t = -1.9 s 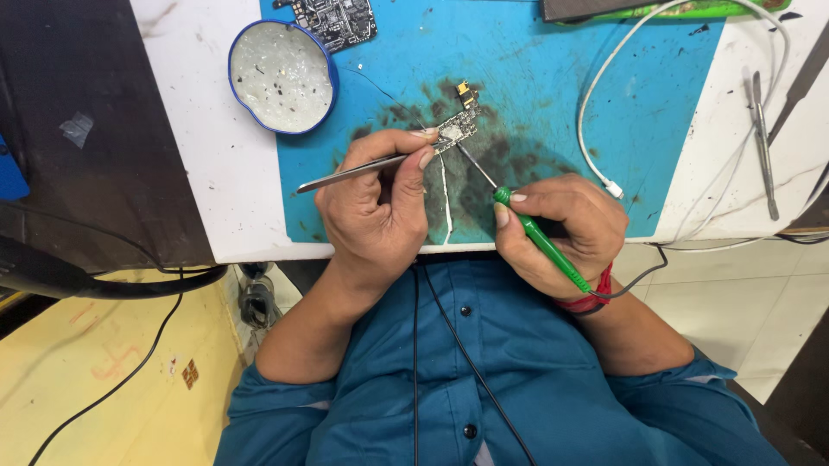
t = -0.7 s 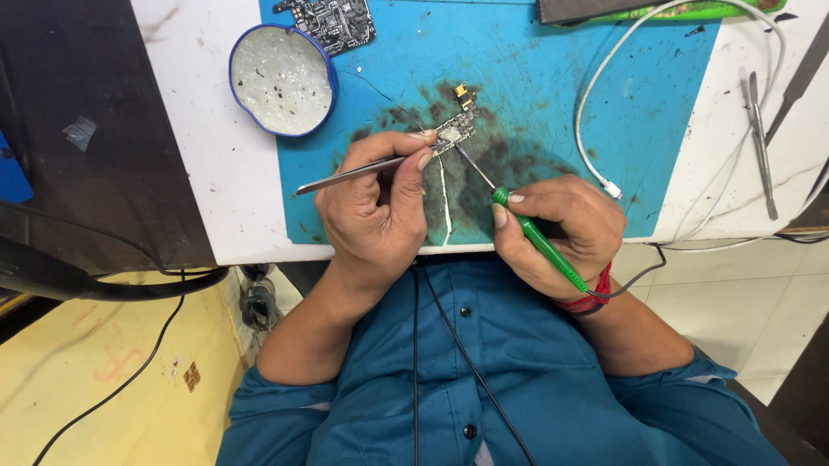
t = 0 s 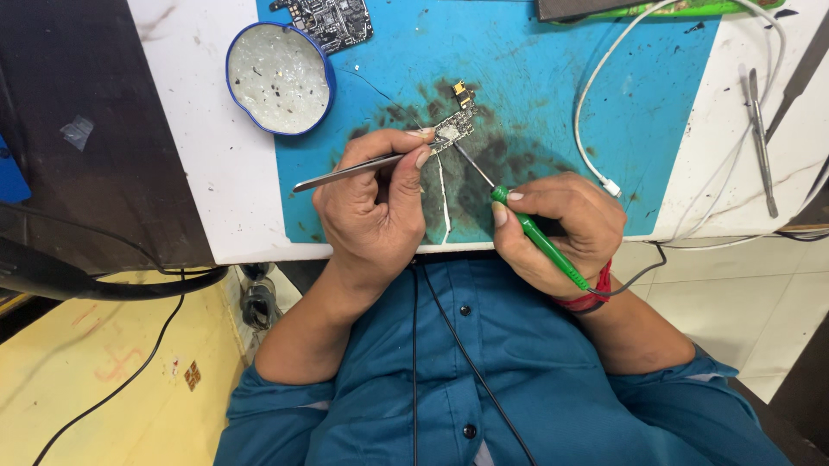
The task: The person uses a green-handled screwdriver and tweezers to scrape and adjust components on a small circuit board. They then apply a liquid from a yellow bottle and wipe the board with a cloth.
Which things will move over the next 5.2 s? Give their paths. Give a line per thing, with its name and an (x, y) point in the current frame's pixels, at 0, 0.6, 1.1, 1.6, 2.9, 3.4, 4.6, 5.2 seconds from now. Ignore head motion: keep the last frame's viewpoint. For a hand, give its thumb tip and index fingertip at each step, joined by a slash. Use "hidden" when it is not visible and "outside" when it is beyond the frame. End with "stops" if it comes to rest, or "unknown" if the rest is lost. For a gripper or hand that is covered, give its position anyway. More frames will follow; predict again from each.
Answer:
green-handled soldering tool: (526, 224) (527, 224) (527, 224) (526, 224) (568, 220) (488, 159) (539, 208) (535, 201)
metal tweezers: (360, 168) (359, 169) (359, 170) (360, 170) (356, 166) (321, 176) (365, 181) (366, 177)
small narrow circuit board: (448, 131) (448, 131) (448, 131) (448, 131) (448, 131) (427, 156) (440, 133) (440, 133)
left hand: (422, 148)/(413, 133) (422, 149)/(412, 134) (422, 148)/(412, 134) (422, 148)/(414, 134) (416, 151)/(408, 139) (365, 159)/(347, 142) (413, 159)/(410, 143) (416, 158)/(413, 140)
right hand: (502, 203)/(517, 197) (503, 205)/(519, 198) (502, 205)/(518, 198) (503, 204)/(518, 198) (533, 202)/(534, 176) (476, 161)/(457, 129) (515, 187)/(530, 182) (512, 185)/(525, 183)

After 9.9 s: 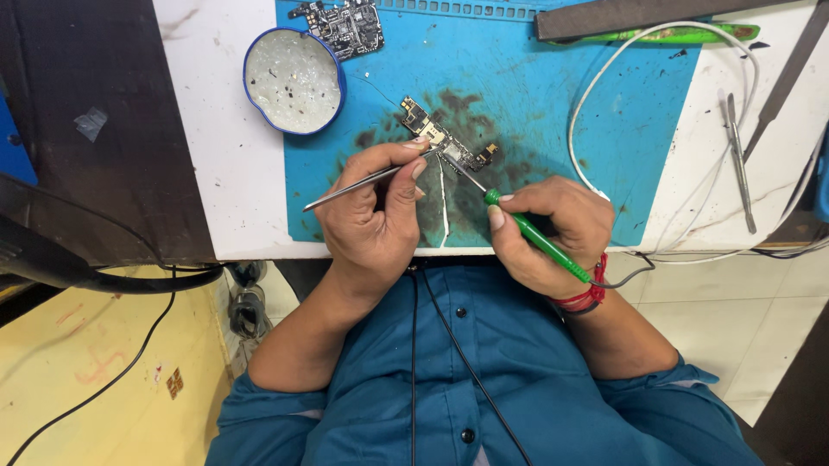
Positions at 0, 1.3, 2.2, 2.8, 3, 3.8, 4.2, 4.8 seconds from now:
green-handled soldering tool: (519, 220) (524, 219) (517, 224) (517, 224) (519, 223) (783, 73) (564, 212) (520, 222)
metal tweezers: (368, 180) (374, 182) (378, 217) (371, 190) stops
left hand: (418, 162)/(414, 147) (421, 164)/(418, 152) (417, 187)/(411, 166) (413, 171)/(409, 157) stops
right hand: (499, 205)/(512, 202) (505, 204)/(516, 203) (499, 214)/(510, 206) (499, 212)/(511, 205) (502, 212)/(513, 205) (764, 55)/(759, 53) (556, 191)/(570, 186) (501, 206)/(512, 200)

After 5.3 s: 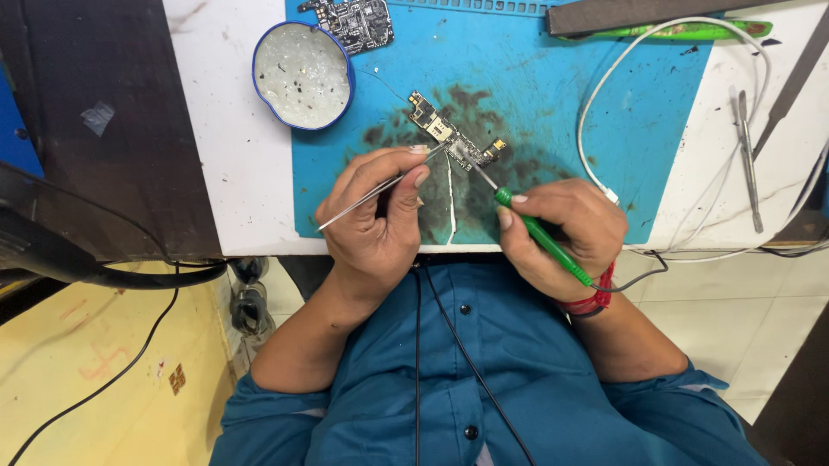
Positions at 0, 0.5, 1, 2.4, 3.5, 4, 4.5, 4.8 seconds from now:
green-handled soldering tool: (527, 220) (525, 220) (523, 221) (523, 219) (525, 217) (525, 215) (540, 199) (538, 207)
right hand: (507, 208)/(521, 200) (506, 207)/(519, 199) (505, 207)/(517, 198) (502, 208)/(516, 199) (505, 206)/(519, 197) (503, 206)/(517, 196) (519, 188)/(531, 175) (513, 186)/(529, 185)

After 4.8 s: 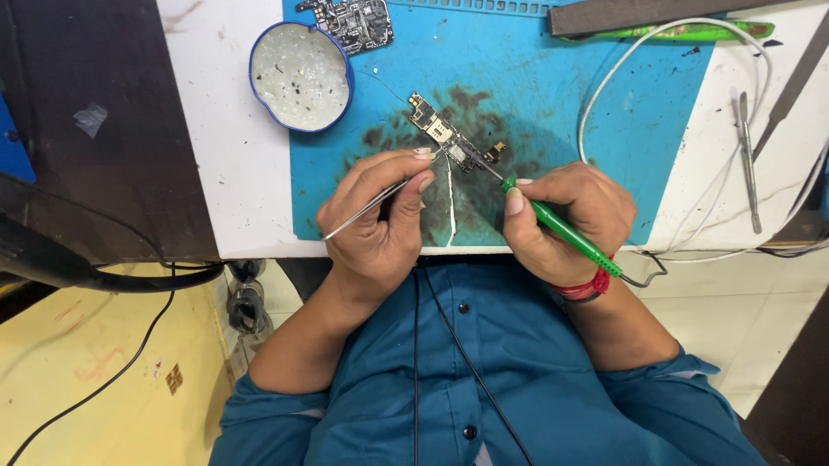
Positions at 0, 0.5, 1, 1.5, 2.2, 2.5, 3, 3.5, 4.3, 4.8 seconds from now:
right hand: (514, 188)/(530, 188) (509, 186)/(524, 185) (514, 182)/(526, 180) (518, 177)/(533, 166) (514, 178)/(534, 180) stops

